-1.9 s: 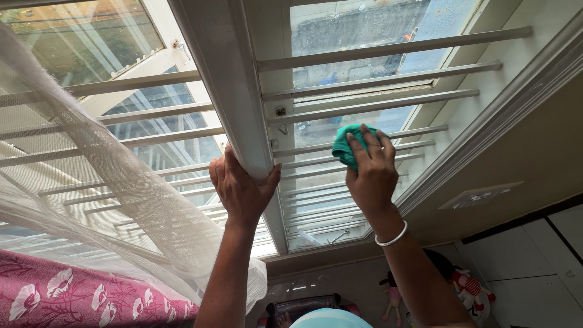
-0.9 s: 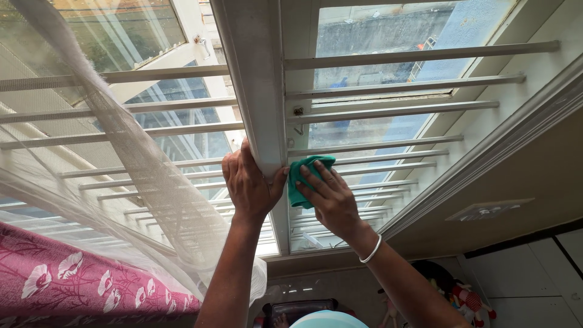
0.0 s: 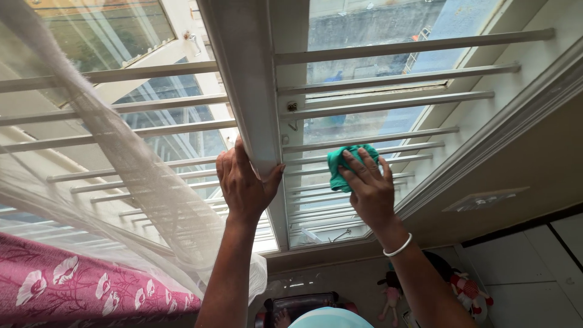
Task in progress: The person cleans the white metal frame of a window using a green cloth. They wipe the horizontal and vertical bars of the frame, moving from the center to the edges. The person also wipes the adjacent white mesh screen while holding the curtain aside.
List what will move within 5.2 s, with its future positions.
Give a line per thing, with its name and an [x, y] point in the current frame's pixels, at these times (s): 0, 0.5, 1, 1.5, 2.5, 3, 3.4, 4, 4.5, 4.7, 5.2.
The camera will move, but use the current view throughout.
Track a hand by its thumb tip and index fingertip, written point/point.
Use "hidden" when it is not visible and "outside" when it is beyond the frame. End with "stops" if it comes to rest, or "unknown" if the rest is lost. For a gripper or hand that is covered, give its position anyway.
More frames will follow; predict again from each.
green cloth: [350, 166] [402, 158] [434, 160] [416, 155] [357, 169] [299, 179] [314, 172] [393, 158] [389, 154] [373, 155] [307, 169]
right hand: [353, 179]/[339, 169] [404, 175]/[395, 161] [436, 172]/[436, 152] [420, 171]/[420, 150] [362, 184]/[357, 161] [307, 189]/[296, 172] [325, 179]/[314, 164] [394, 167]/[402, 154] [389, 159]/[395, 153] [371, 161]/[377, 156] [311, 179]/[310, 167]

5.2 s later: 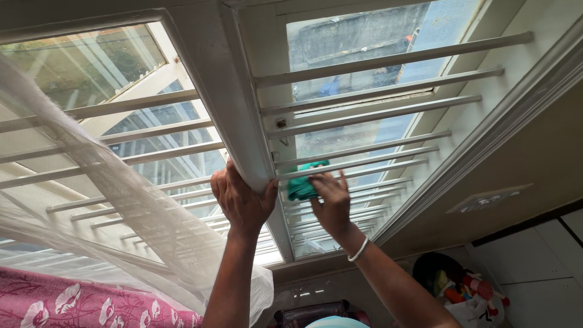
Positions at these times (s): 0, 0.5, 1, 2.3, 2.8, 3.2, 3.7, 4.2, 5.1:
green cloth: [306, 180] [360, 171] [454, 165] [399, 185] [352, 181] [307, 184] [370, 179] [435, 171] [398, 181]
right hand: [310, 190]/[309, 179] [364, 176]/[372, 170] [452, 170]/[467, 170] [395, 188]/[395, 186] [344, 183]/[355, 174] [309, 198]/[308, 192] [378, 188]/[377, 176] [435, 182]/[441, 171] [403, 191]/[407, 179]

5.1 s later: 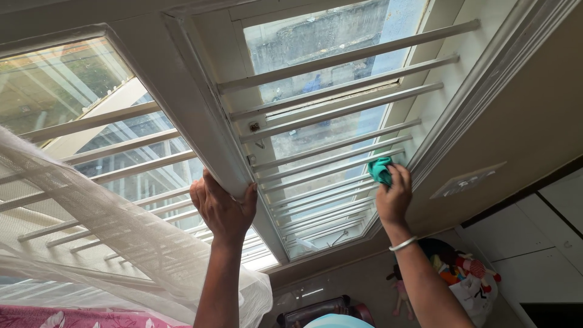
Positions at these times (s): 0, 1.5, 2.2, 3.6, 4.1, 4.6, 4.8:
green cloth: [381, 170] [324, 191] [317, 181] [362, 141] [273, 186] [351, 164] [393, 149]
right hand: [386, 180]/[389, 167] [338, 199]/[332, 187] [334, 193]/[322, 181] [368, 156]/[367, 139] [282, 196]/[270, 187] [361, 180]/[353, 160] [399, 163]/[397, 145]

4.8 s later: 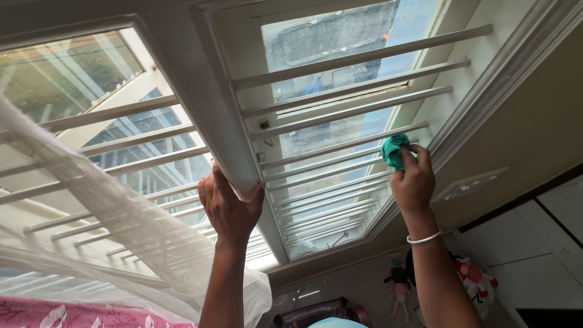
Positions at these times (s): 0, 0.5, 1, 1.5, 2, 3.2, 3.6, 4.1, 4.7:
green cloth: [395, 151] [379, 183] [300, 207] [375, 203] [388, 171] [320, 192] [332, 185] stops
right hand: [401, 165]/[400, 147] [391, 180]/[393, 147] [310, 212]/[299, 176] [386, 199]/[380, 189] [391, 182]/[397, 172] [329, 201]/[319, 186] [338, 187]/[331, 175] stops

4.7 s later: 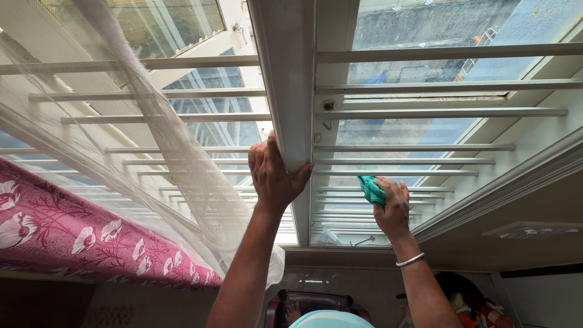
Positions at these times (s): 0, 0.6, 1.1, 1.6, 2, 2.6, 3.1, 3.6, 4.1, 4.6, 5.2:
green cloth: [372, 190] [378, 192] [353, 167] [342, 164] [334, 166] [334, 170] [343, 191] [385, 262] [475, 194] [453, 139] [459, 141]
right hand: [377, 195]/[374, 182] [390, 189]/[384, 181] [349, 141]/[355, 139] [337, 135]/[340, 134] [332, 133]/[330, 133] [325, 133]/[323, 134] [354, 153]/[341, 158] [401, 250]/[390, 245] [470, 204]/[489, 199] [456, 151]/[459, 136] [462, 149]/[466, 140]

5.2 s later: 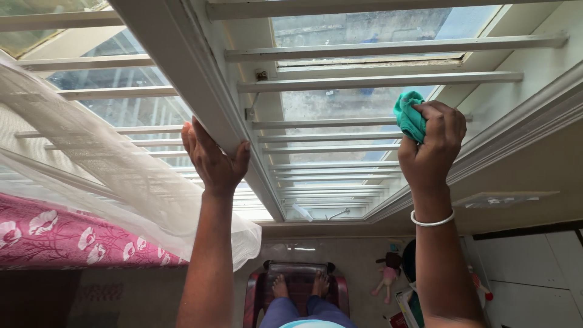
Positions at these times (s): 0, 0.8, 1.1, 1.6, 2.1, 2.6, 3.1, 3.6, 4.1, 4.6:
green cloth: [410, 115] [409, 116] [408, 116] [394, 113] [337, 129] [389, 123] [522, 73] [460, 115] [427, 121] [329, 120]
left hand: [248, 143]/[193, 117] [246, 142]/[190, 112] [248, 144]/[192, 112] [245, 147]/[189, 116] [243, 145]/[189, 110] [232, 143]/[201, 114] [227, 142]/[200, 112] [226, 142]/[199, 110] stops

